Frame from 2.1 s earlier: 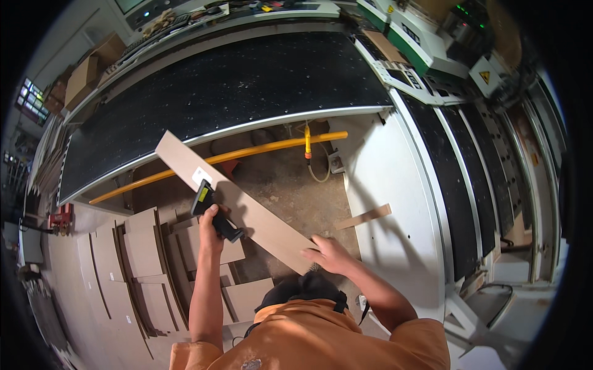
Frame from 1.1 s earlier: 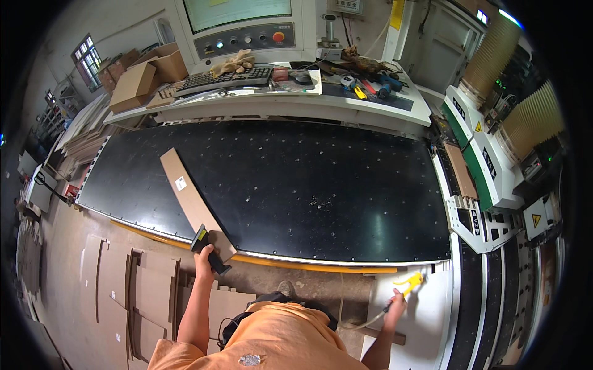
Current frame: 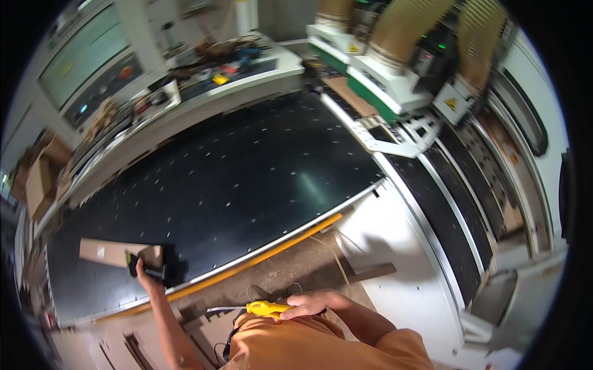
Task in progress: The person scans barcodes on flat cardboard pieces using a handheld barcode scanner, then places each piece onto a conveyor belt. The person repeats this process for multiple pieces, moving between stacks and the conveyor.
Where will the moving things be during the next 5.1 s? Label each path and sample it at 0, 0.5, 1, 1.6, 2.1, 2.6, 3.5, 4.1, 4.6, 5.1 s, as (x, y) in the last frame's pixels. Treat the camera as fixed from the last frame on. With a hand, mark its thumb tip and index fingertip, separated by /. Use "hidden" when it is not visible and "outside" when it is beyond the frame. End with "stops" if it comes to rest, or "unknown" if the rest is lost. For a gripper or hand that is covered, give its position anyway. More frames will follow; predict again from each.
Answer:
black handheld barcode scanner: (142, 267) (137, 254) (136, 254) (142, 259) (145, 255) (145, 256) (138, 259) (138, 258) (145, 255) (145, 247)
yellow air blow gun: (263, 309) (348, 237) (403, 280) (341, 209) (227, 253) (205, 281) (305, 201) (312, 203) (201, 264) (184, 279)
left hand: (139, 259)/(145, 258) (137, 249)/(142, 248) (139, 248)/(145, 249) (142, 251)/(143, 249) (146, 252)/(147, 251) (146, 253)/(148, 252) (139, 253)/(143, 253) (139, 253)/(143, 253) (147, 251)/(146, 246) (150, 244)/(152, 242)
right hand: (281, 313)/(284, 317) (345, 246)/(337, 252) (401, 270)/(391, 267) (354, 218)/(342, 224) (259, 257)/(258, 270) (242, 279)/(259, 293) (316, 216)/(311, 225) (326, 218)/(316, 229) (257, 263)/(258, 279) (240, 261)/(253, 275)

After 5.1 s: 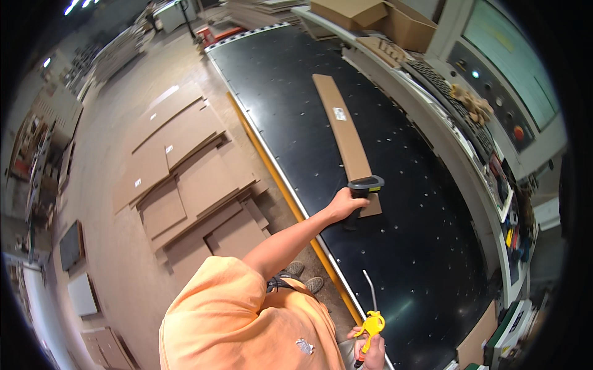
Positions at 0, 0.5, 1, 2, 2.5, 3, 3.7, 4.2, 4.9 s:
black handheld barcode scanner: (360, 194) (366, 195) (367, 195) (345, 191) (346, 183) (346, 184) (342, 175) stops
yellow air blow gun: (373, 324) (363, 323) (368, 333) outside (338, 337) outside outside (377, 356) outside
left hand: (366, 203)/(366, 201) (370, 204)/(368, 203) (370, 204)/(368, 202) (352, 192)/(351, 188) (353, 187)/(353, 186) (353, 186)/(353, 186) (350, 177)/(350, 181) (347, 179)/(346, 180) (346, 176)/(345, 179)
right hand: (369, 328)/(350, 331) (367, 329)/(351, 337) (366, 343)/(364, 347) outside/(355, 366) (339, 348)/(321, 347) outside/(360, 366) outside (375, 366)/(358, 357) outside/(409, 368)

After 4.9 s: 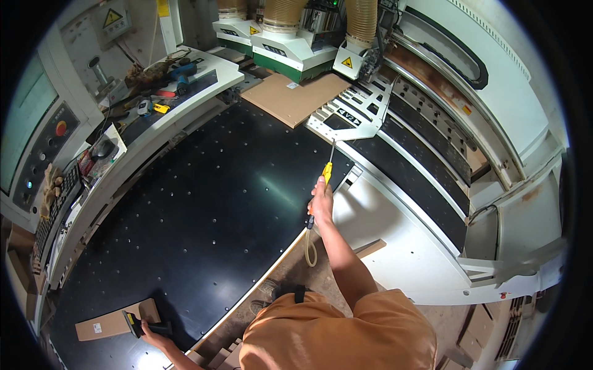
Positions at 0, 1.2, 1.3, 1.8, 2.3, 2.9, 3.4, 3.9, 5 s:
black handheld barcode scanner: (143, 327) (150, 323) (150, 322) (146, 318) (144, 309) (142, 308) (142, 308) (146, 314) (145, 315)
yellow air blow gun: (327, 173) (318, 166) (320, 164) (249, 243) (225, 290) (225, 287) (222, 290) (224, 280) (231, 294)
left hand: (141, 321)/(145, 319) (149, 320)/(150, 316) (149, 318)/(149, 315) (149, 313)/(147, 309) (147, 306)/(148, 304) (146, 306)/(146, 303) (147, 306)/(147, 303) stops
right hand: (323, 178)/(316, 189) (311, 177)/(315, 173) (313, 176)/(316, 172) (258, 237)/(260, 254) (230, 289)/(240, 297) (230, 287)/(240, 295) (227, 290)/(238, 298) (231, 281)/(234, 291) (235, 293)/(246, 301)

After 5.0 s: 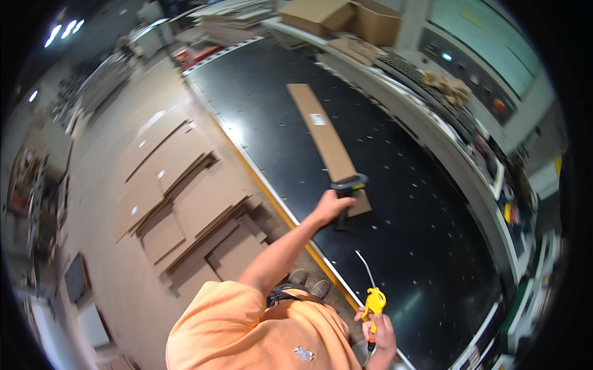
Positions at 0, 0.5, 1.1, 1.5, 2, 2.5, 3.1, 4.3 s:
black handheld barcode scanner: (346, 193) (327, 184) (326, 178) (327, 177) (328, 176) (327, 176) (325, 177) (361, 216)
yellow air blow gun: (375, 302) (430, 331) outside outside (462, 366) outside outside hidden
wide brown board with label: (494, 328) (494, 328) (494, 328) (494, 328) (494, 328) (494, 328) (494, 328) (451, 275)
left hand: (354, 200)/(353, 200) (333, 185)/(333, 184) (333, 178)/(332, 183) (346, 182)/(347, 179) (335, 177)/(335, 181) (334, 177)/(333, 183) (333, 178)/(333, 181) (365, 214)/(363, 219)
right hand: (381, 311)/(361, 311) (423, 334)/(412, 332) outside outside (462, 365)/(450, 366) (462, 369)/outside outside (410, 290)/(417, 291)

